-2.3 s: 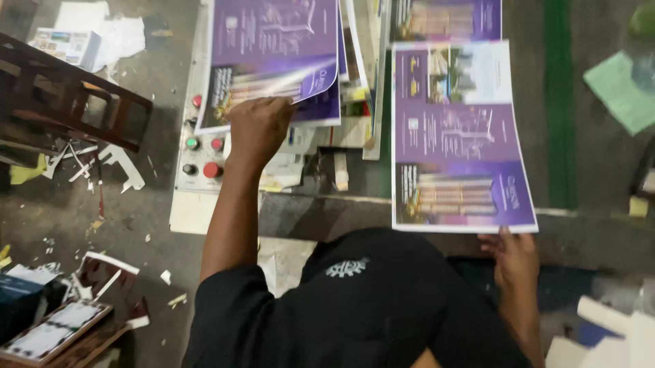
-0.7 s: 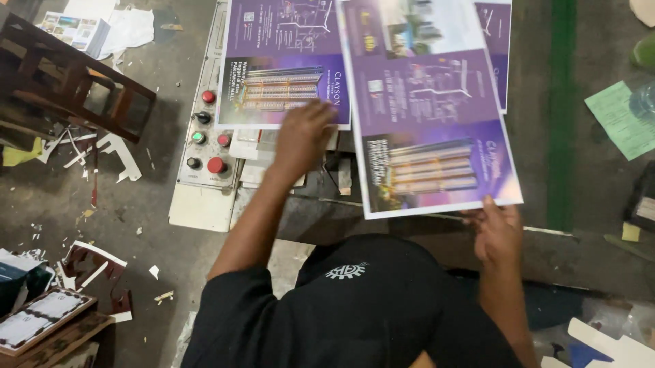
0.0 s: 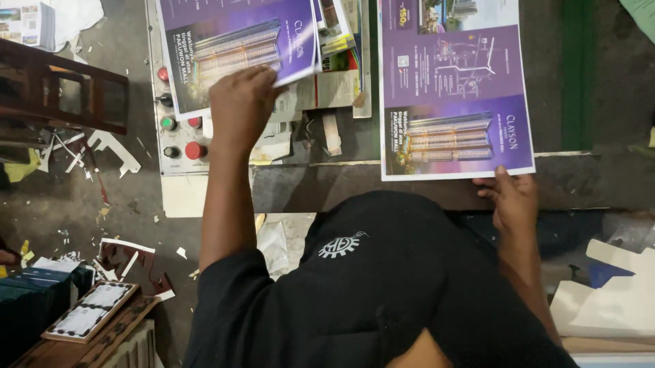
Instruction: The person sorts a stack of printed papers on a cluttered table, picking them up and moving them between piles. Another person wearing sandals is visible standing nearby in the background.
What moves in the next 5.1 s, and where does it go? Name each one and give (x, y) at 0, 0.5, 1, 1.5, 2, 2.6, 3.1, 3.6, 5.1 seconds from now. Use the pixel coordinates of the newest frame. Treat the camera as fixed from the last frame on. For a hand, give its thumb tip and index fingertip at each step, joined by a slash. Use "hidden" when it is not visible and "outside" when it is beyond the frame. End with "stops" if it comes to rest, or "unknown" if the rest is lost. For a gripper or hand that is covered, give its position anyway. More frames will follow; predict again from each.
purple printed brochure sheet: (452, 74) (439, 39) (459, 1) (459, 1) hidden hidden hidden hidden hidden
purple printed brochure sheet: (237, 31) (223, 20) (288, 27) (380, 51) (458, 72) (432, 54) outside outside hidden
purple printed brochure sheet: hidden hidden (185, 25) (185, 25) (226, 18) (239, 46) (283, 35) (385, 50) (424, 11)
purple printed brochure sheet: hidden hidden hidden hidden hidden hidden (175, 13) (175, 13) (253, 14)
left hand: (280, 86)/(271, 77) (252, 71)/(253, 61) (361, 116)/(360, 97) (332, 109)/(333, 93) (272, 68)/(270, 59) (299, 94)/(295, 85) (391, 145)/(389, 130) (281, 75)/(280, 62) (317, 108)/(315, 99)
right hand: (501, 168)/(498, 163) (487, 122)/(484, 119) (422, 144)/(419, 130) (462, 139)/(456, 134) (508, 165)/(502, 162) (481, 133)/(479, 128) (420, 150)/(414, 134) (484, 145)/(480, 137) (462, 137)/(461, 126)

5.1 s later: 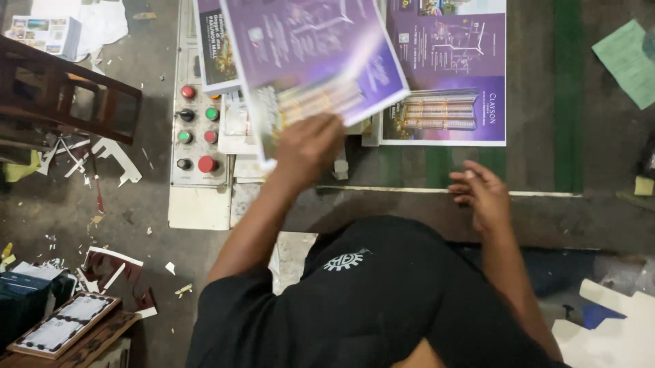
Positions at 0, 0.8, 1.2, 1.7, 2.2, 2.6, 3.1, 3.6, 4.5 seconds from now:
purple printed brochure sheet: (312, 49) (438, 86) (476, 119) (470, 97) (431, 63) (431, 63) hidden hidden hidden
purple printed brochure sheet: (215, 41) (215, 41) (264, 13) (311, 53) (231, 23) (333, 58) (458, 100) (462, 112) (464, 49)
purple printed brochure sheet: hidden hidden hidden hidden (308, 57) (308, 57) (308, 57) (289, 57) (340, 44)
left hand: (341, 132)/(341, 123) (296, 79)/(277, 55) (287, 58)/(279, 55) (318, 97)/(308, 97) (260, 63)/(260, 49) (408, 169)/(410, 150) (326, 120)/(315, 82) (303, 95)/(306, 82) (382, 154)/(388, 134)
right hand: (472, 172)/(471, 161) (500, 183)/(500, 177) (514, 210)/(512, 203) (491, 190)/(487, 189) (491, 190)/(485, 181) (433, 167)/(427, 152) (519, 198)/(521, 186) (501, 207)/(500, 200) (435, 168)/(433, 153)

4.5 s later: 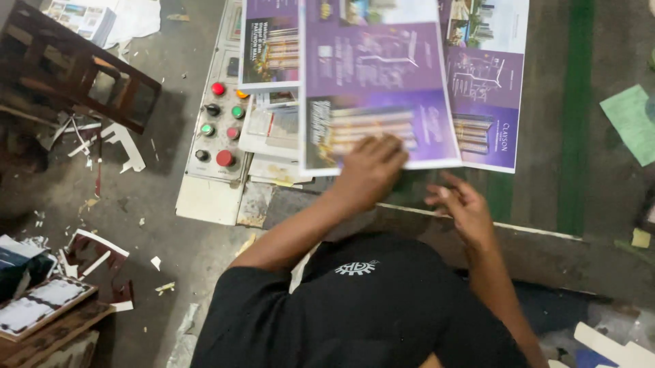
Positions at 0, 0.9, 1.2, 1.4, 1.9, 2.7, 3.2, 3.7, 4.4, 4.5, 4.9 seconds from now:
purple printed brochure sheet: (377, 63) (468, 144) (470, 130) (471, 125) (489, 104) (489, 104) hidden hidden hidden hidden hidden
purple printed brochure sheet: (270, 31) (308, 39) (299, 43) (325, 56) (352, 58) (452, 106) (494, 142) (488, 125) (497, 79) stops
purple printed brochure sheet: hidden hidden hidden hidden hidden (296, 41) (320, 42) (310, 45) (327, 41) (356, 54) (398, 87)
left hand: (396, 171)/(404, 152) (320, 78)/(315, 72) (307, 53)/(305, 58) (331, 96)/(328, 93) (348, 107)/(348, 97) (348, 96)/(347, 87) (324, 74)/(318, 65) (320, 69)/(314, 77) (331, 67)/(334, 64) (369, 107)/(372, 98) (395, 164)/(403, 148)
right hand: (443, 189)/(442, 175) (513, 237)/(514, 225) (501, 227)/(500, 219) (497, 220)/(495, 213) (500, 204)/(509, 195) (495, 200)/(491, 191) (516, 240)/(515, 232) (494, 220)/(493, 214) (463, 202)/(459, 190) (447, 189)/(443, 176) (457, 182)/(453, 174)

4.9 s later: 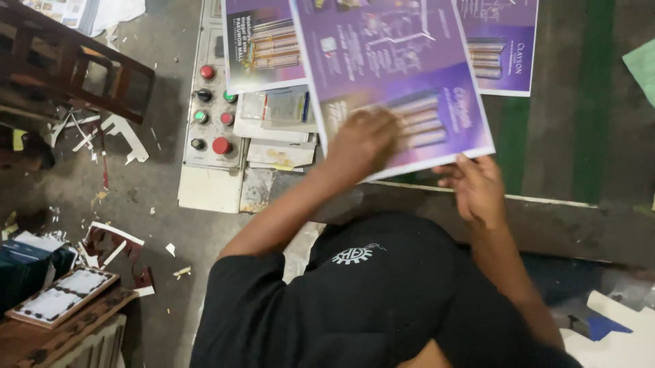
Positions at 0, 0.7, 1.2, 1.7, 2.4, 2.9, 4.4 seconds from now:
purple printed brochure sheet: (387, 59) (487, 101) (478, 79) (501, 50) hidden hidden hidden
purple printed brochure sheet: (261, 29) (302, 18) (329, 27) (374, 41) (466, 75) (483, 96) (531, 37)
purple printed brochure sheet: hidden hidden hidden (267, 2) (267, 2) outside (452, 65)
left hand: (392, 143)/(399, 125) (301, 50)/(295, 56) (328, 85)/(329, 73) (397, 130)/(398, 112) (309, 55)/(288, 16) outside/(274, 0) (342, 63)/(346, 61)
right hand: (462, 156)/(457, 148) (521, 202)/(520, 194) (509, 166)/(509, 159) (456, 165)/(451, 153) (520, 179)/(520, 171) (524, 197)/(521, 191) (508, 162)/(505, 156)

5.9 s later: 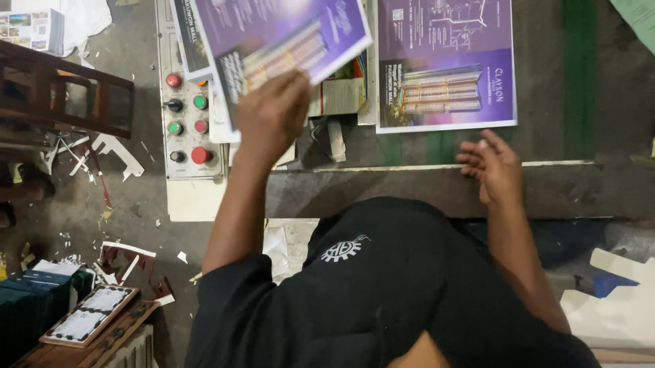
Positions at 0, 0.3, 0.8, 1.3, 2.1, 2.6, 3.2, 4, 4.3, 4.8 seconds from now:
purple printed brochure sheet: (281, 36) (336, 52) (426, 58) (461, 75) (442, 35) (442, 35) hidden hidden hidden hidden
purple printed brochure sheet: hidden (219, 22) (219, 22) (245, 13) (257, 44) (337, 48) (465, 76) (446, 68) (436, 45) (436, 45)
purple printed brochure sheet: hidden hidden hidden hidden hidden (204, 24) (204, 24) (272, 40) (276, 41) (368, 50)
left hand: (307, 85)/(302, 78) (395, 146)/(392, 134) (295, 55)/(285, 42) (262, 41)/(259, 37) (310, 91)/(307, 87) (399, 153)/(400, 135) (279, 54)/(266, 22) (304, 80)/(299, 75) (317, 93)/(308, 83) (405, 147)/(403, 130)
right hand: (482, 143)/(483, 132) (420, 149)/(412, 136) (495, 148)/(491, 142) (509, 171)/(504, 164) (474, 143)/(468, 134) (429, 127)/(420, 120) (520, 172)/(514, 166) (489, 152)/(486, 148) (485, 146)/(483, 135) (450, 135)/(441, 128)

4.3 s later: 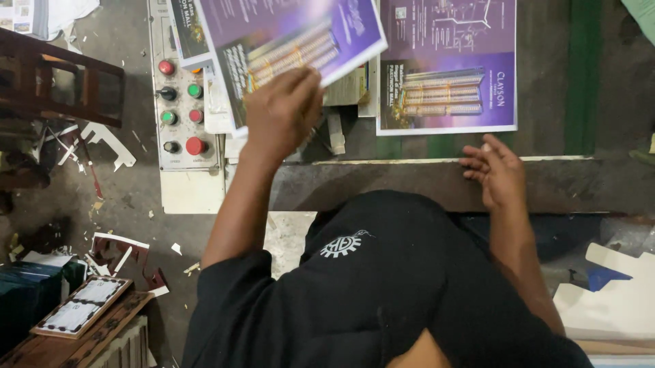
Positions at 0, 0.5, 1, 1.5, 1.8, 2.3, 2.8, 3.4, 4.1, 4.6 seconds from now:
purple printed brochure sheet: (287, 33) (383, 46) (473, 69) (474, 74) (462, 70) (466, 16) (466, 16) (466, 16) (466, 16) hidden
purple printed brochure sheet: hidden (250, 15) (250, 15) (234, 1) (280, 11) (291, 9) (359, 34) (467, 78) (461, 51) outside
left hand: (322, 88)/(314, 77) (409, 146)/(408, 129) (286, 45)/(266, 17) (228, 3)/outside (291, 64)/(290, 67) (298, 74)/(296, 67) (406, 154)/(405, 137) (299, 34)/(284, 14) (290, 27)/(290, 24) (301, 45)/(301, 32)
right hand: (486, 147)/(485, 136) (454, 135)/(445, 128) (517, 169)/(511, 164) (512, 176)/(505, 171) (498, 173)/(492, 168) (497, 139)/(495, 128) (443, 129)/(437, 120) (523, 176)/(524, 162) (501, 147)/(503, 134) (521, 87)/(513, 85)

